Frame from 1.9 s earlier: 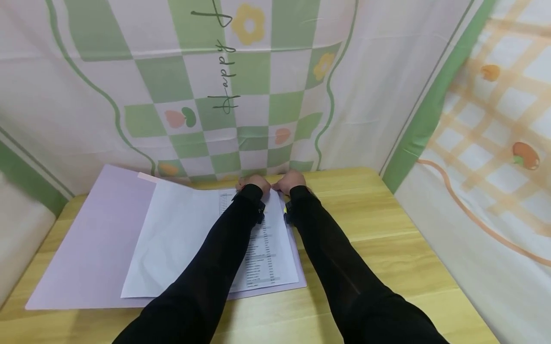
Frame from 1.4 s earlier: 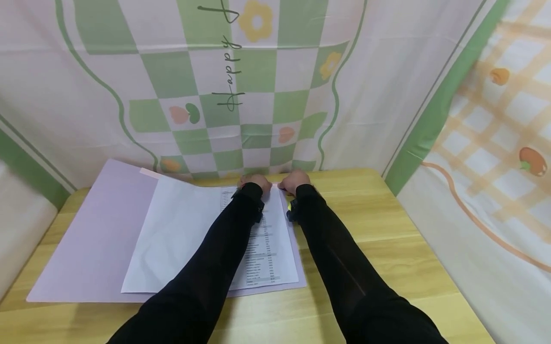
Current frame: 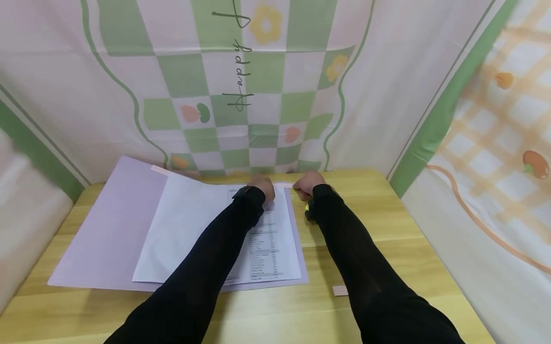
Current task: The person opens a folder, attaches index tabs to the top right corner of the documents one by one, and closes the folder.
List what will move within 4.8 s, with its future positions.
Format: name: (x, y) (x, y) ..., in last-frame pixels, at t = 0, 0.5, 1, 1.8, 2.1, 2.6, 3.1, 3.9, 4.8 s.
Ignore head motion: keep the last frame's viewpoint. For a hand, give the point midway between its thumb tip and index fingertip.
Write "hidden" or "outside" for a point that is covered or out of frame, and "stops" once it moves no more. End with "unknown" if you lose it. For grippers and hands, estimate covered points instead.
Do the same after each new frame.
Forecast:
left hand: (279, 190) (276, 212) (280, 253) (291, 262) (291, 263) (283, 262) (284, 263) (292, 243) (291, 242)
right hand: (308, 190) (332, 204) (329, 218) (307, 233) (309, 236) (310, 238) (311, 253) (315, 255) (312, 257)

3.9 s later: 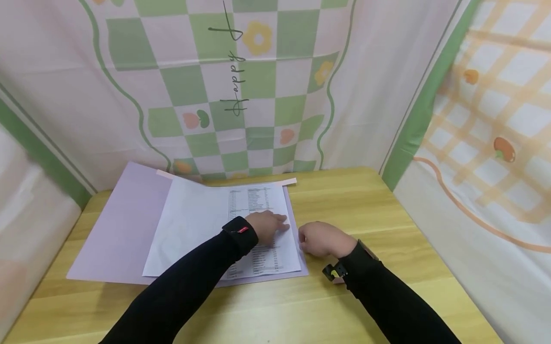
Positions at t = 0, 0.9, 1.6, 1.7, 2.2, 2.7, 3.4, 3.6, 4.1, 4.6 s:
printed white sheet: (261, 232) (259, 233) (256, 235) (254, 236) (249, 238) (234, 231) (207, 220) (205, 227) (194, 233) (191, 230)
pink index tab: (287, 182) (282, 177) (264, 177) (267, 175) (252, 174) (246, 177) (175, 162) (167, 167) (159, 179) (159, 179)
left hand: (290, 238) (289, 237) (285, 237) (283, 233) (272, 236) (247, 249) (205, 244) (194, 243) (185, 241) (232, 257)
right hand: (312, 247) (309, 249) (293, 236) (290, 236) (286, 234) stops

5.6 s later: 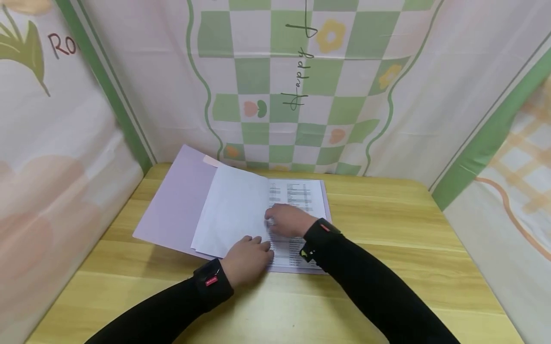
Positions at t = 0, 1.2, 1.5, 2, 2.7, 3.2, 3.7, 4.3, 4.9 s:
pink index tab pad: hidden (396, 288) (396, 288) hidden hidden hidden hidden hidden (371, 285)
left hand: (276, 262) (272, 267) (273, 268) (272, 268) (270, 269) (268, 268) (268, 273) (273, 265) (274, 263)
right hand: (281, 226) (273, 219) (274, 217) (273, 206) (278, 213) (277, 237) (280, 255) (312, 264) (378, 284)

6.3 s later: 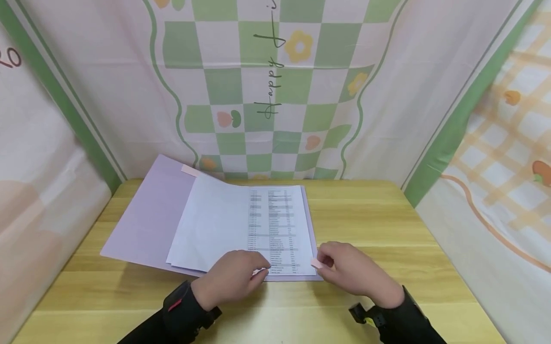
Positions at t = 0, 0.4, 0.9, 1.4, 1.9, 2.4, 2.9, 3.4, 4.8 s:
pink index tab pad: (318, 265) (294, 254) (282, 249) (279, 246) (278, 244) (274, 242) (273, 242) (274, 244) (281, 252)
left hand: (276, 272) (292, 253) (292, 248) (290, 248) (287, 247) stops
right hand: (329, 269) (303, 258) (289, 254) (289, 255) (289, 250) (290, 248) (289, 246) (288, 248) (349, 223)

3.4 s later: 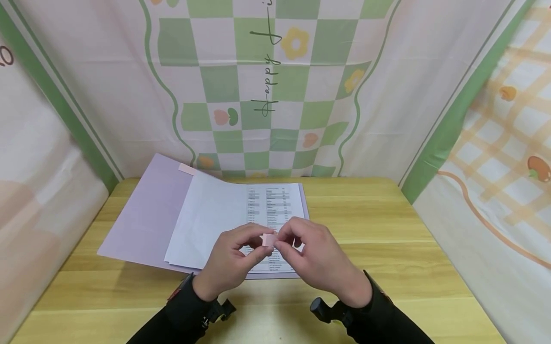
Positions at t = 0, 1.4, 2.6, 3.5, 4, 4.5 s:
pink index tab pad: (269, 241) (277, 249) hidden (363, 262) (366, 260) (361, 259)
pink index tab: hidden (335, 215) (363, 214) (360, 214) (345, 210) (331, 202)
left hand: (283, 243) (281, 244) (352, 283) (360, 283) (367, 269) (320, 200)
right hand: (285, 246) (346, 220) (377, 221) (372, 220) (358, 215) (345, 207)

